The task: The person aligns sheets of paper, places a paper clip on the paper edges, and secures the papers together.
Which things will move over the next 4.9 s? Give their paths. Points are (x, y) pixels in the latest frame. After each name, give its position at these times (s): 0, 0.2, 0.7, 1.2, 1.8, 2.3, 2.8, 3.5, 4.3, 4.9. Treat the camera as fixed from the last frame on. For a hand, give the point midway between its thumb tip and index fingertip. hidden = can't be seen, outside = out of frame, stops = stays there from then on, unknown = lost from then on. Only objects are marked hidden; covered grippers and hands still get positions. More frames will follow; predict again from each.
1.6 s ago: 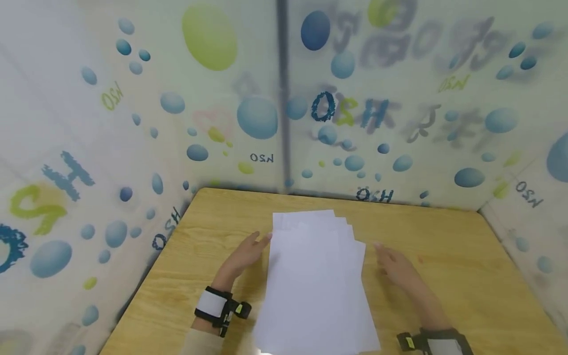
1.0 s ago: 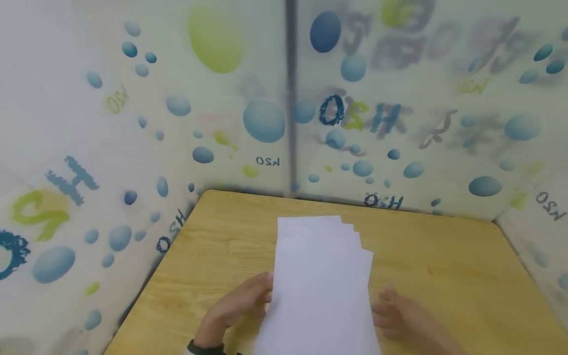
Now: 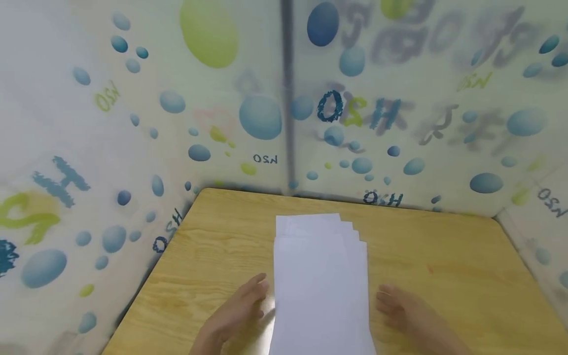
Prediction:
left hand: (259, 279) (257, 259) (273, 250) (268, 257) (269, 253) (272, 259) (274, 253) (278, 256) (277, 257) (272, 258)
right hand: (380, 290) (379, 272) (363, 259) (365, 266) (361, 266) (361, 263) (359, 262) (363, 268) (362, 268) (359, 273)

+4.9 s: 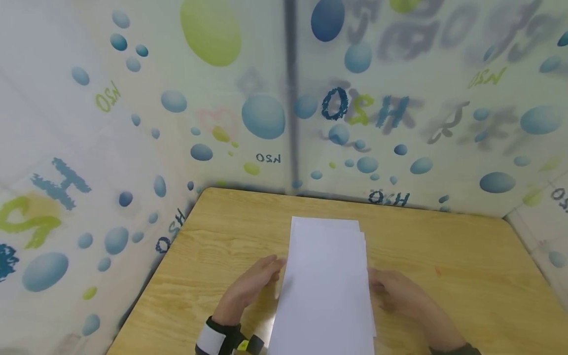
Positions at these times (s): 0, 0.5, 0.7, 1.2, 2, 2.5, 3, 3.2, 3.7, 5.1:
stack of white paper sheets: (325, 288) (323, 288) (329, 289) (328, 289) (331, 282) (342, 270) (344, 260) (349, 242) (351, 233) (351, 240)
left hand: (276, 259) (278, 260) (280, 262) (282, 261) (281, 260) (296, 250) (301, 239) (301, 236) (301, 242) (308, 246)
right hand: (365, 275) (369, 277) (360, 274) (359, 274) (364, 267) (377, 254) (385, 244) (396, 244) (400, 252) (387, 251)

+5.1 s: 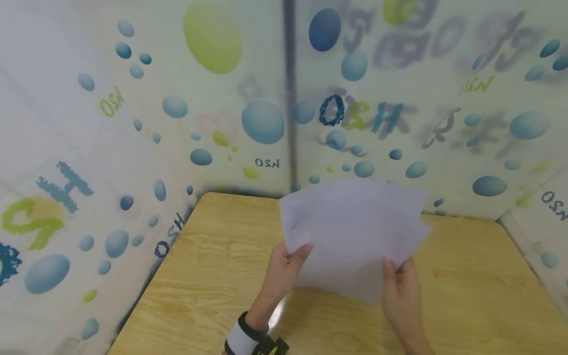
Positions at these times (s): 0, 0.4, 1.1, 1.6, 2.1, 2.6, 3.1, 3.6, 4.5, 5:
stack of white paper sheets: (349, 242) (348, 246) (348, 250) (346, 254) (346, 258) (350, 252) (349, 260) (349, 260) (351, 261) (347, 288)
left hand: (307, 247) (307, 250) (311, 251) (309, 253) (303, 242) (306, 241) (303, 237) (296, 228) (293, 238) (300, 239)
right hand: (383, 252) (379, 258) (374, 262) (372, 264) (376, 262) (381, 260) (389, 256) (398, 249) (403, 253) (389, 255)

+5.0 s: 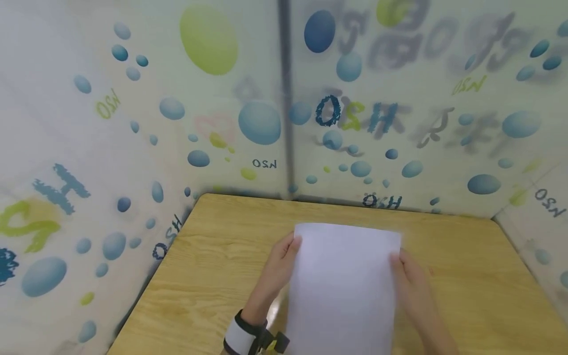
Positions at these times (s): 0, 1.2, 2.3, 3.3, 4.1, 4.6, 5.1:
stack of white paper sheets: (344, 287) (345, 300) stops
small pink paper clip: (431, 272) (431, 272) (431, 272) hidden hidden (388, 241) (333, 239)
left hand: (298, 239) (309, 252) stops

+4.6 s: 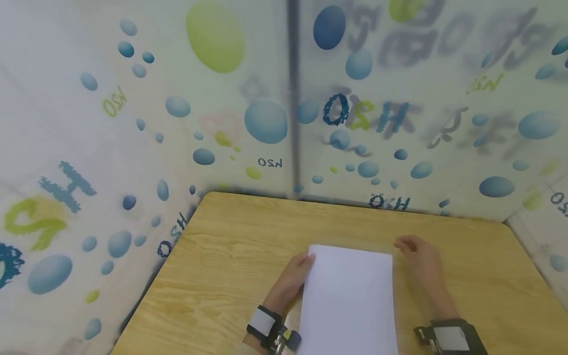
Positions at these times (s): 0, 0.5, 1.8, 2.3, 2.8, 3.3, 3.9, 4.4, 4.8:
small pink paper clip: (396, 245) (339, 241) (316, 244) stops
right hand: (393, 242) (336, 238) (315, 240) (313, 241) (312, 240) (311, 241) (311, 244) stops

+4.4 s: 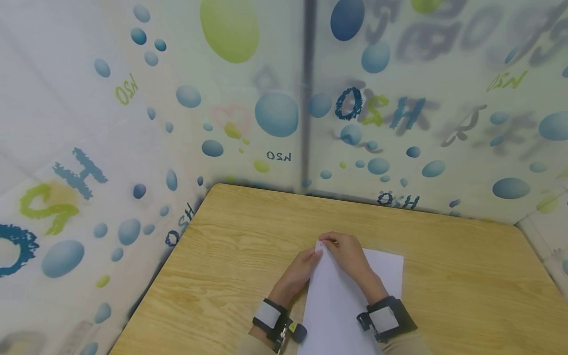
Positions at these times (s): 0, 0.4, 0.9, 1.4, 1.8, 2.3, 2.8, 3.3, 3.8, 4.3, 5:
right hand: (318, 241) (318, 242) (319, 242) (318, 242) (318, 243) (318, 243) (319, 244) (338, 243) (383, 252) (386, 267) (388, 264)

